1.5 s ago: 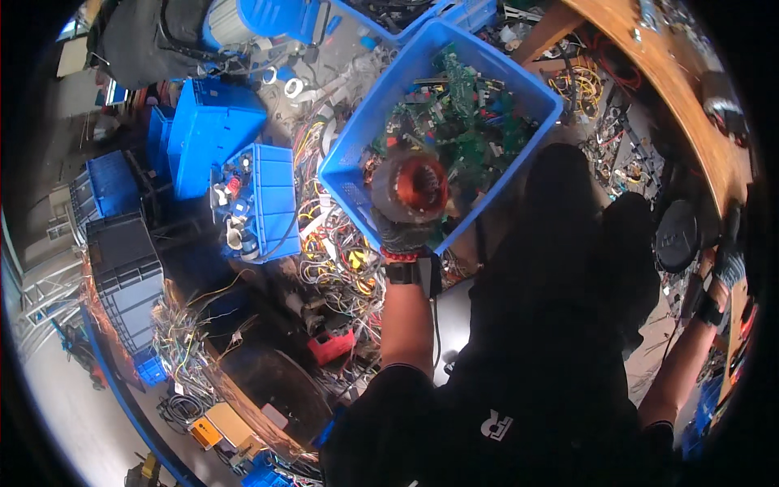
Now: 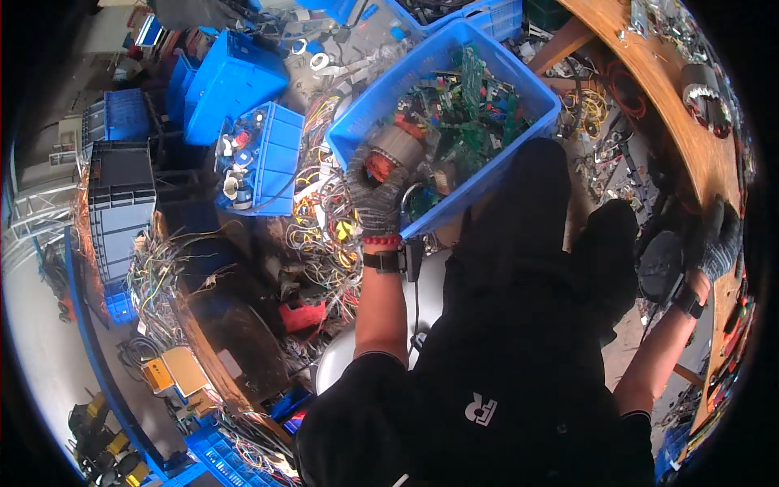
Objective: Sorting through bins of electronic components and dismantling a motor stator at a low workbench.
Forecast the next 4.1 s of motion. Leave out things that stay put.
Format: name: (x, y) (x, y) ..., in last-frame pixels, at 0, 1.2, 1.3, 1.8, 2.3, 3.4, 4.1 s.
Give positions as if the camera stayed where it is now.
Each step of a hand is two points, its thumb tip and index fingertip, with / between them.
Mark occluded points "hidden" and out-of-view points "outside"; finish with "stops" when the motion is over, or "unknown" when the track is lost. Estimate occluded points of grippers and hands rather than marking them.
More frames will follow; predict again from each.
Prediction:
small copper-wound motor stator: (396, 150) (385, 173) (391, 174) (411, 178) (419, 182) stops
left hand: (404, 169)/(365, 146) (387, 166)/(386, 170) (395, 169)/(393, 172) (418, 172)/(412, 172) (421, 176)/(415, 175) (433, 201)/(434, 194) (432, 207)/(423, 193)
right hand: (717, 211)/(725, 195) (722, 212)/(726, 211) (724, 213)/(729, 214) (725, 218)/(729, 218) (726, 214)/(730, 218) (730, 211)/(731, 212) (735, 209)/(737, 214)

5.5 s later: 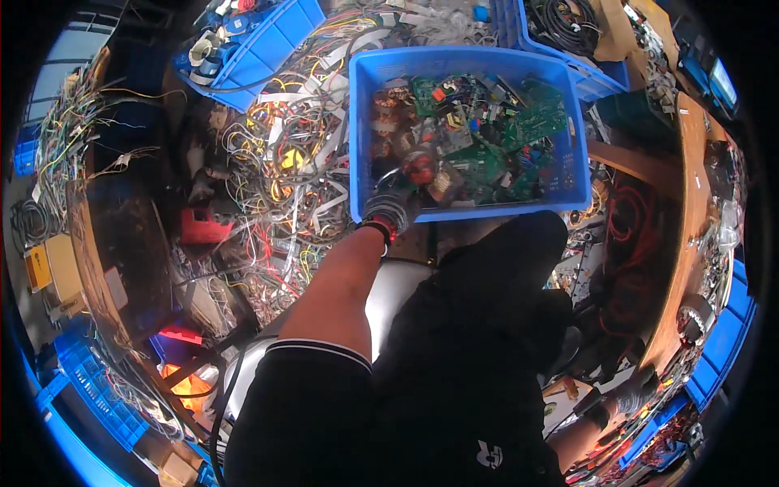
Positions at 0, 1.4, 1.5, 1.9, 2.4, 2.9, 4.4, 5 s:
small copper-wound motor stator: (421, 167) (421, 167) (421, 167) (413, 156) (396, 143) (387, 138) stops
small block transformer: (444, 184) (444, 184) (444, 184) (444, 184) (444, 184) (444, 184) (454, 183) (435, 171)
left hand: (421, 200)/(418, 182) (416, 183)/(403, 171) (411, 169)/(395, 159) (422, 159)/(422, 152) (385, 130)/(395, 134) (371, 114)/(369, 101) (453, 188)/(452, 175) (413, 143)/(434, 149)

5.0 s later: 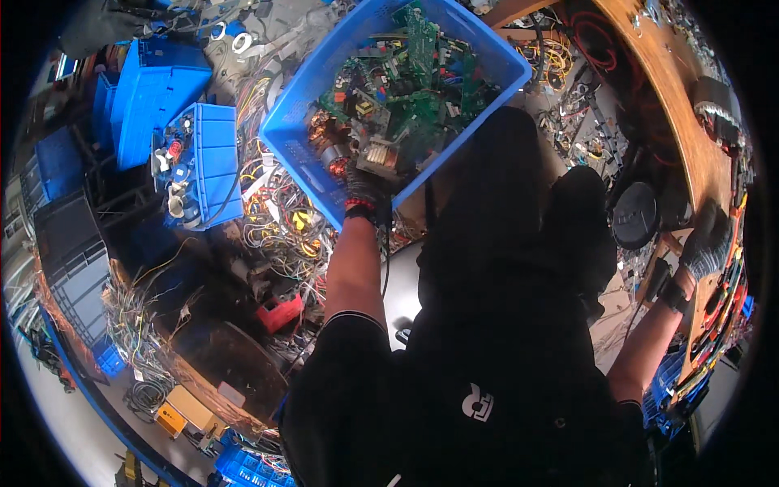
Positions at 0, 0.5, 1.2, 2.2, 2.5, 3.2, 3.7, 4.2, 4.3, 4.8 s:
small block transformer: (381, 158) (399, 153) (434, 134) (433, 133) (433, 133) (433, 133) hidden hidden hidden hidden
ring stator with white insulation: (717, 111) (717, 111) (717, 111) (717, 111) (717, 111) (717, 111) (717, 111) (707, 91) (705, 89) (710, 135)
left hand: (356, 148)/(376, 138) (377, 143)/(393, 137) (397, 158)/(398, 141) (393, 201)/(383, 186) (396, 201)/(386, 198) (385, 182)/(375, 182) (457, 76)/(424, 42) unknown
right hand: (710, 204)/(713, 203) (710, 207)/(713, 203) (711, 201)/(714, 204) (719, 208)/(720, 208) (718, 208)/(721, 212) (700, 187)/(708, 186) (702, 199)/(709, 197) (697, 205)/(704, 203) (698, 204)/(704, 202) (706, 211)/(712, 207)

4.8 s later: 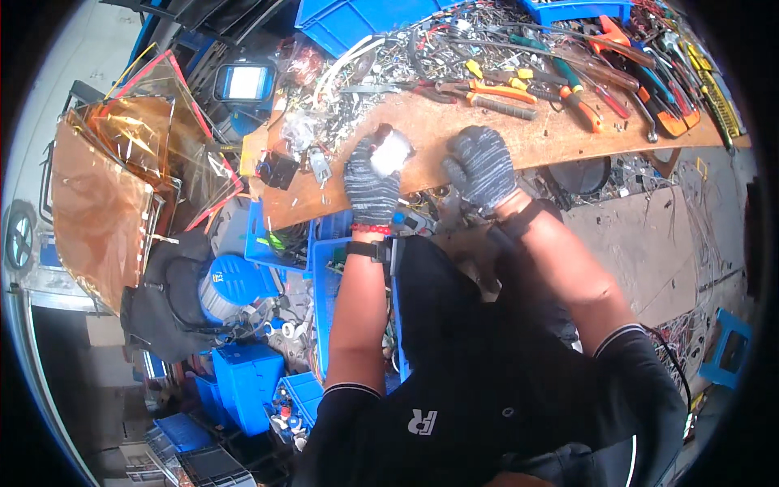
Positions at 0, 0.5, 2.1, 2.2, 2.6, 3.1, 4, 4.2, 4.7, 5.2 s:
ring stator with white insulation: (389, 151) (380, 143) (387, 145) (387, 146) (389, 156) (391, 151) (381, 142) (399, 140) (404, 139) (400, 148)
left hand: (392, 162)/(376, 139) (363, 141)/(368, 132) (379, 150)/(373, 136) (380, 156)/(371, 139) (383, 162)/(373, 149) (397, 165)/(381, 150) (358, 137)/(361, 126) (382, 140)/(382, 134) (400, 141)/(399, 136) (396, 153)/(395, 145)
right hand: (449, 161)/(453, 146) (413, 153)/(422, 147) (392, 152)/(394, 166) (391, 154)/(391, 165) (395, 164)/(403, 161) (403, 156)/(409, 162) (418, 176)/(423, 175) (416, 173)/(420, 165) (406, 161)/(401, 123) (397, 173)/(392, 132)

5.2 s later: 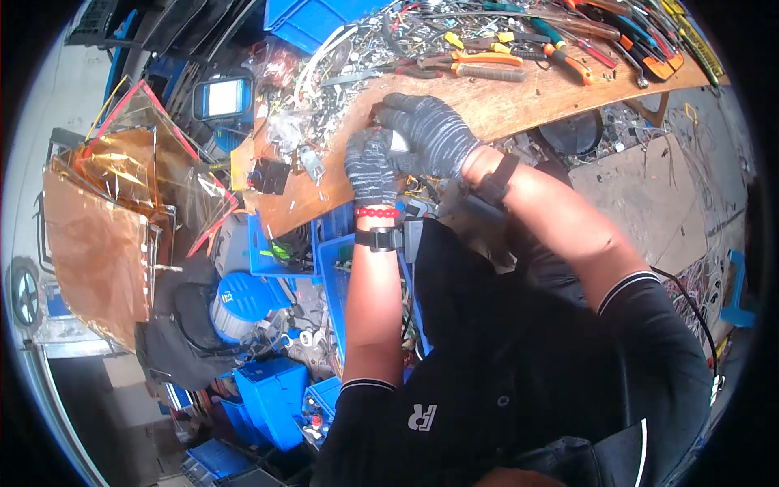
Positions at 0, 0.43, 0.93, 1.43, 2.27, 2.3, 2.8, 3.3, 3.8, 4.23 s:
ring stator with white insulation: (392, 129) (396, 131) (405, 136) (414, 125) (414, 119) (414, 118) (410, 119) stops
left hand: (388, 136)/(385, 129) (368, 133)/(362, 116) (429, 163)/(382, 124) (413, 124)/(396, 100) (432, 140)/(387, 107) (433, 140)/(386, 106) (431, 128)/(391, 112) (434, 145)/(379, 114) stops
right hand: (393, 156)/(381, 115) (406, 154)/(400, 108) (428, 159)/(405, 121) (434, 147)/(425, 135) (429, 143)/(424, 136) (428, 142)/(421, 135) (525, 34)/(526, 26) (554, 61)/(555, 34) (570, 70)/(582, 60) (577, 69)/(587, 53)

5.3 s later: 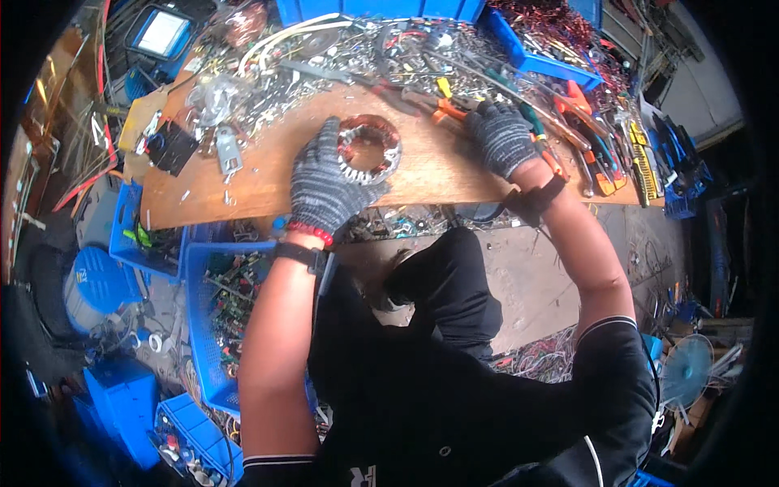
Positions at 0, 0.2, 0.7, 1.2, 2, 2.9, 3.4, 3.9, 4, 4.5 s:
ring stator with white insulation: (368, 149) (367, 144) (368, 140) (363, 148) (363, 148) (367, 139) (367, 141) (367, 134) (369, 135) (359, 128)
orange-handled end-cutting pincers: (448, 113) (450, 115) (506, 82) (528, 239) (475, 265) (441, 144) (433, 146) (442, 140) (456, 139) (475, 235)
left hand: (383, 180)/(336, 124) (386, 175)/(338, 123) (384, 171)/(335, 120) (376, 203)/(316, 160) (415, 291)/(413, 276) (388, 168)/(347, 110) (379, 167)/(364, 134) (382, 159)/(367, 137) (384, 155)/(370, 138) (363, 135)/(347, 127)
right hand: (461, 144)/(475, 123) (459, 136)/(472, 119) (492, 99)/(489, 112) (490, 247)/(487, 233) (455, 327)/(450, 293) (461, 158)/(448, 127) (456, 149)/(437, 124) (463, 148)/(442, 120) (474, 155)/(454, 119) (463, 276)/(449, 237)

